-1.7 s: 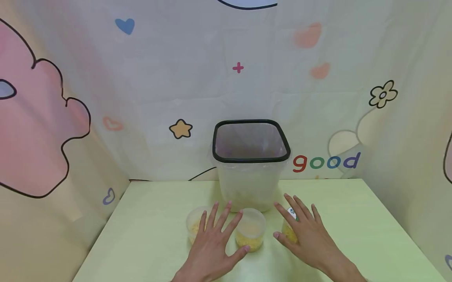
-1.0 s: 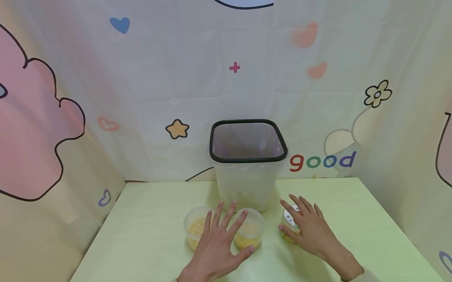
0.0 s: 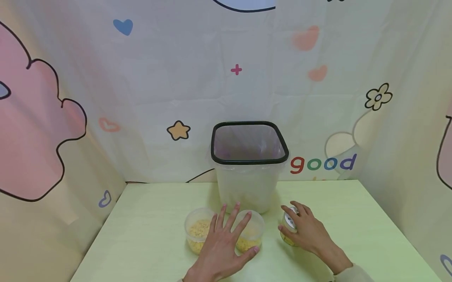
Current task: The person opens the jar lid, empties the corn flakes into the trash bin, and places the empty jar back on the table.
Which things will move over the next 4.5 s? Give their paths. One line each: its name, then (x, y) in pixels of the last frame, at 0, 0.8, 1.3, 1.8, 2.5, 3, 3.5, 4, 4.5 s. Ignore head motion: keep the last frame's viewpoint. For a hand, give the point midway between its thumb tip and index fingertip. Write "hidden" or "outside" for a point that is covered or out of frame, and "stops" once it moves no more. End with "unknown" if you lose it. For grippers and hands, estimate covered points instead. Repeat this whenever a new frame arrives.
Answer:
small clear jar of corn flakes: (289, 230) (288, 224) (284, 216) (276, 211) (263, 208) (248, 210) (240, 212) (236, 214) (233, 217)
round lid with strawberry label: (293, 217) (295, 213) (296, 208) (291, 206) (281, 203) (267, 206) (255, 209) (250, 211) (249, 214)
left hand: (254, 224) (254, 222) (253, 220) (255, 217) (254, 213) (251, 209) (248, 208) (243, 204) (243, 208)
right hand: (278, 212) (282, 206) (281, 199) (276, 198) (266, 195) (253, 196) (242, 200) (237, 202) (236, 204)

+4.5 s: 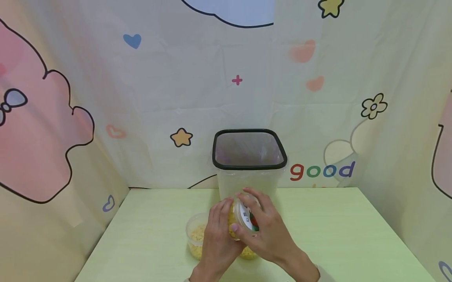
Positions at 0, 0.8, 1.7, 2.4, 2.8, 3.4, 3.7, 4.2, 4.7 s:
round lid with strawberry label: (249, 215) (251, 216) (254, 221) stops
left hand: (243, 211) (242, 213) (244, 216) stops
right hand: (236, 206) (242, 206) (244, 214) (245, 223) (246, 229) (249, 209) (247, 205) (244, 211) (246, 226)

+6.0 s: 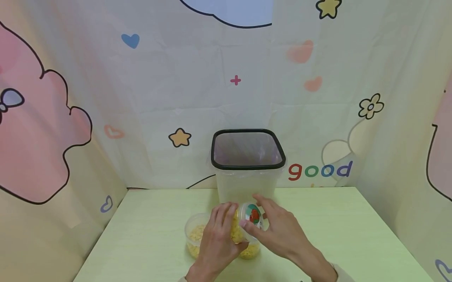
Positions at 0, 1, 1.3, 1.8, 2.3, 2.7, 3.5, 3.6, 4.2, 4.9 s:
right hand: (247, 204) (244, 222) (245, 224) (249, 203) (244, 210) (244, 217) (247, 207) (248, 203) (244, 211) (247, 216)

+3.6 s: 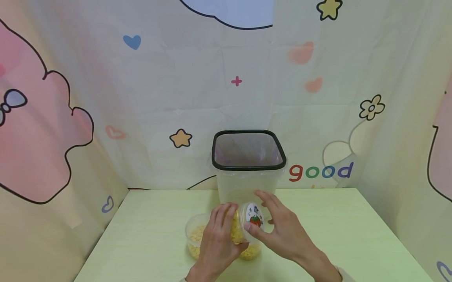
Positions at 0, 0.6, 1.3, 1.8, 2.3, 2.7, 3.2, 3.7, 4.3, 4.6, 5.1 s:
round lid with strawberry label: (253, 220) (256, 222) (259, 220) (268, 217) (280, 217) (289, 220) (297, 224) (301, 227) (305, 232) (306, 235) (308, 239)
left hand: (243, 218) (243, 218) (242, 216) (242, 215) (238, 214) stops
right hand: (248, 204) (244, 211) (248, 216) (256, 212) (268, 212) (276, 214) (284, 217) (288, 219) (292, 225) (294, 228) (296, 233)

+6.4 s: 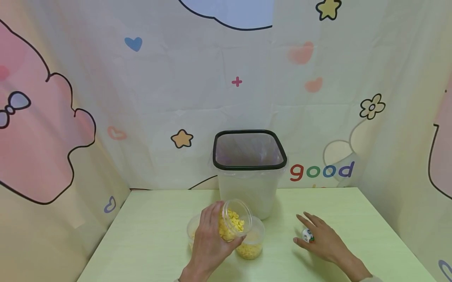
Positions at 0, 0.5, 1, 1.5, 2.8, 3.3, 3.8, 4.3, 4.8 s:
small clear jar of corn flakes: (232, 221) (229, 219) (222, 211) (216, 202) (212, 177) (212, 168) (210, 160) (209, 150) (211, 144)
left hand: (235, 214) (232, 212) (225, 205) (220, 196) (215, 174) (216, 165) (214, 158) (213, 148) (215, 143)
right hand: (292, 221) (285, 219) (279, 217) (277, 212) (277, 174) (276, 161) (273, 151) unknown

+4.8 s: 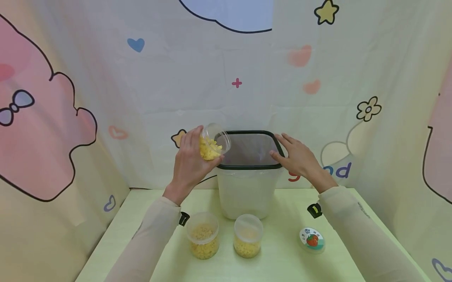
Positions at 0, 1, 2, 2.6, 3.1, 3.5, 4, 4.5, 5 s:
small clear jar of corn flakes: (211, 143) (214, 136) (217, 130) (222, 130) (223, 129) (224, 130) (225, 131) (226, 132) (228, 134)
left hand: (215, 143) (217, 136) (220, 130) (224, 131) (225, 130) unknown

